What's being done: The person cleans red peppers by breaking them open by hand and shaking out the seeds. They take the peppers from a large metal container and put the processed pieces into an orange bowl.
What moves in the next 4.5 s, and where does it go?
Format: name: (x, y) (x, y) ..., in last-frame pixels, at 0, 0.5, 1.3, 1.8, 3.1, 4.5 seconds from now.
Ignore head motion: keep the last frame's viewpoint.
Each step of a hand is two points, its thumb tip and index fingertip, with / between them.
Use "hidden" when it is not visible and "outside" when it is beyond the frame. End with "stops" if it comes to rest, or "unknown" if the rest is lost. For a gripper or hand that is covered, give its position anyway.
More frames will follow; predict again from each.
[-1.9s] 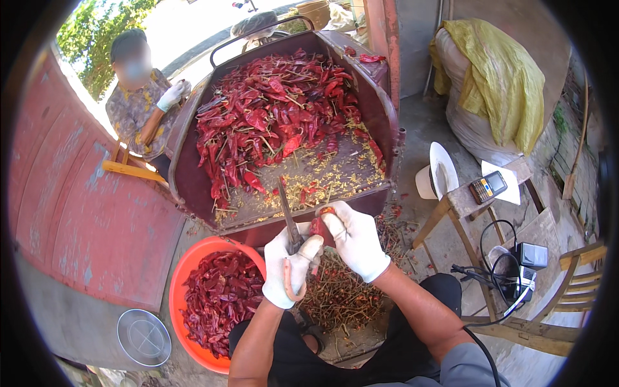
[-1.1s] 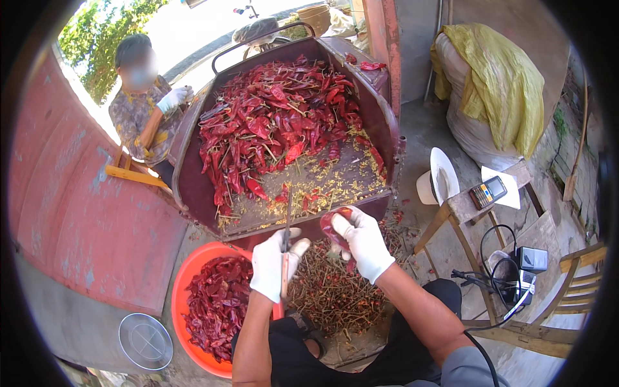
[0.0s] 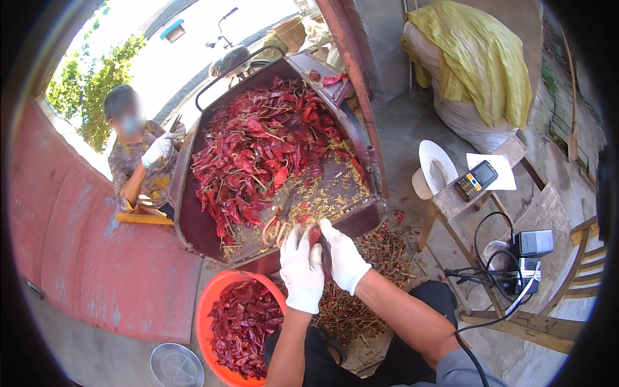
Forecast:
handful of dark red pepper pieces: (320, 247) (307, 260) hidden hidden hidden hidden
left hand: (315, 246)/(308, 228) (308, 264)/(302, 240) (244, 304)/(235, 297) (269, 227)/(257, 213) (296, 196)/(294, 180) (268, 238)/(262, 233)
right hand: (322, 219)/(307, 228) (300, 242)/(293, 245) (286, 255)/(279, 263) (279, 264)/(274, 271) (275, 279)/(281, 285) (282, 276)/(291, 281)

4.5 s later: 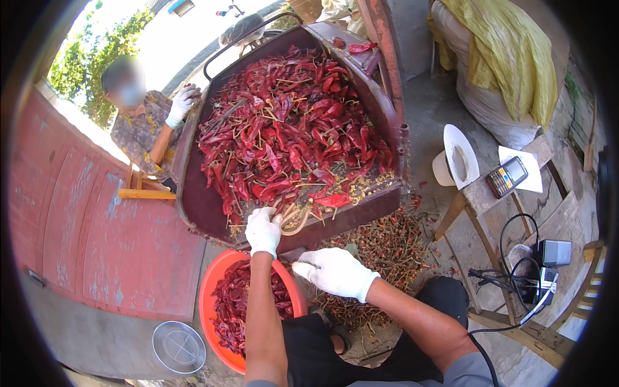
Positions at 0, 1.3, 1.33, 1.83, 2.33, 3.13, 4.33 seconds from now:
bunch of red peppers: (293, 255) (309, 248) (309, 249) (312, 247) (312, 264) (329, 229) (342, 228)
left hand: (278, 217)/(272, 211) (301, 243)/(300, 239) (298, 241)/(298, 240) (297, 222)/(297, 220) (337, 202)/(331, 195) (319, 246)/(319, 233) (285, 223)/(284, 221)
right hand: (296, 266)/(304, 269) (308, 255)/(313, 244) (308, 256)/(312, 246) (307, 259)/(306, 246) (308, 271)/(307, 261) (320, 237)/(320, 221) (333, 228)/(331, 228)

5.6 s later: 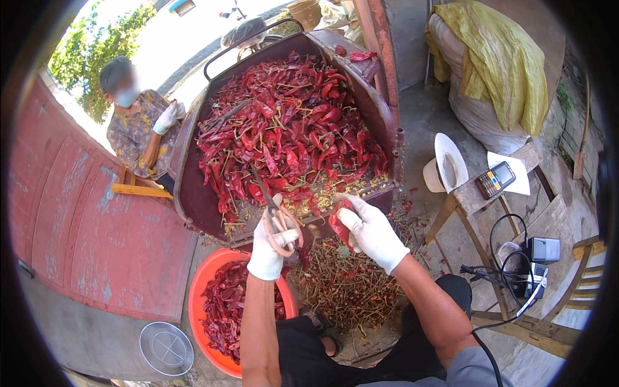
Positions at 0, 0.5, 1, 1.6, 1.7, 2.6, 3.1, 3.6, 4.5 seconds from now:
scissors with tan loop handles: (275, 213) (310, 238) (309, 243) (309, 252) (305, 252) (318, 238) (315, 243) (315, 247) (260, 224)
bunch of red peppers: (340, 221) (342, 217) (342, 221) (345, 240) (340, 243) (331, 241) (327, 246) (327, 241) (346, 206)
left hand: (291, 226)/(281, 201) (314, 252)/(306, 228) (306, 261)/(301, 239) (308, 270)/(306, 247) (309, 269)/(305, 247) (315, 249)/(311, 220) (311, 260)/(308, 227) (320, 256)/(314, 249) (258, 218)/(247, 217)
right hand: (341, 213)/(337, 200) (343, 212)/(344, 201) (342, 218)/(342, 209) (341, 232)/(336, 223) (337, 231)/(331, 230) (330, 233)/(328, 226) (333, 238)/(327, 225) (326, 228)/(328, 222) (357, 187)/(349, 190)

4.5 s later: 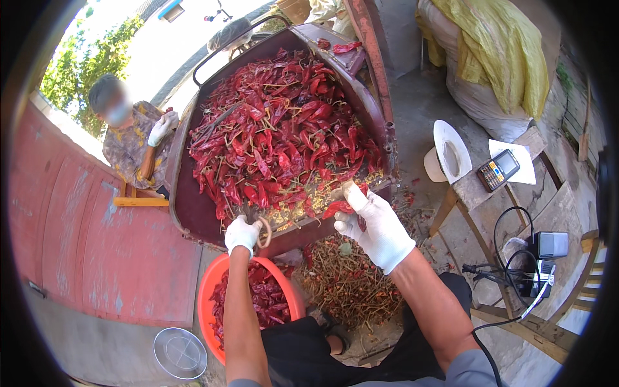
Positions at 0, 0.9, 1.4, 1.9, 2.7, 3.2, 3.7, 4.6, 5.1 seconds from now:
bunch of red peppers: (339, 209) (348, 200) (363, 191) (359, 196) (322, 240) (318, 249) (336, 214) (351, 207) (358, 223)
left hand: (259, 220)/(249, 219) (275, 200)/(279, 189) (296, 205)/(294, 199) (296, 197)/(291, 193) (305, 246)/(301, 236) (292, 244)/(298, 244) (339, 282)/(332, 286) (333, 338)/(326, 333) (332, 266)/(323, 257)
right hand: (349, 189)/(342, 191) (329, 203)/(323, 203) (349, 187)/(343, 189) (338, 197)/(337, 198) (318, 247)/(315, 230) (307, 258)/(303, 250) (316, 219)/(311, 214) (330, 214)/(331, 220) (341, 226)/(340, 222)

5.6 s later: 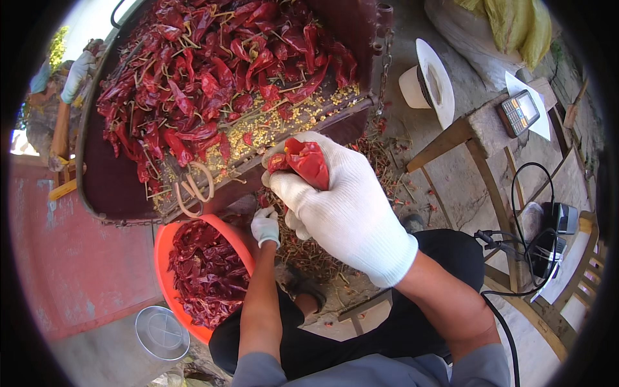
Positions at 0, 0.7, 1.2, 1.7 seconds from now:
bunch of red peppers: (304, 164) (283, 187) (270, 200) (262, 187)
dark red pepper piece: hidden (236, 210) (250, 210) hidden
left hand: (276, 214)/(271, 208) (256, 233)/(256, 230) (268, 231)/(267, 210) (297, 220)/(243, 187)
right hand: (276, 178)/(275, 170) (258, 216)/(250, 194) (253, 227)/(252, 197) (248, 202)/(239, 190)

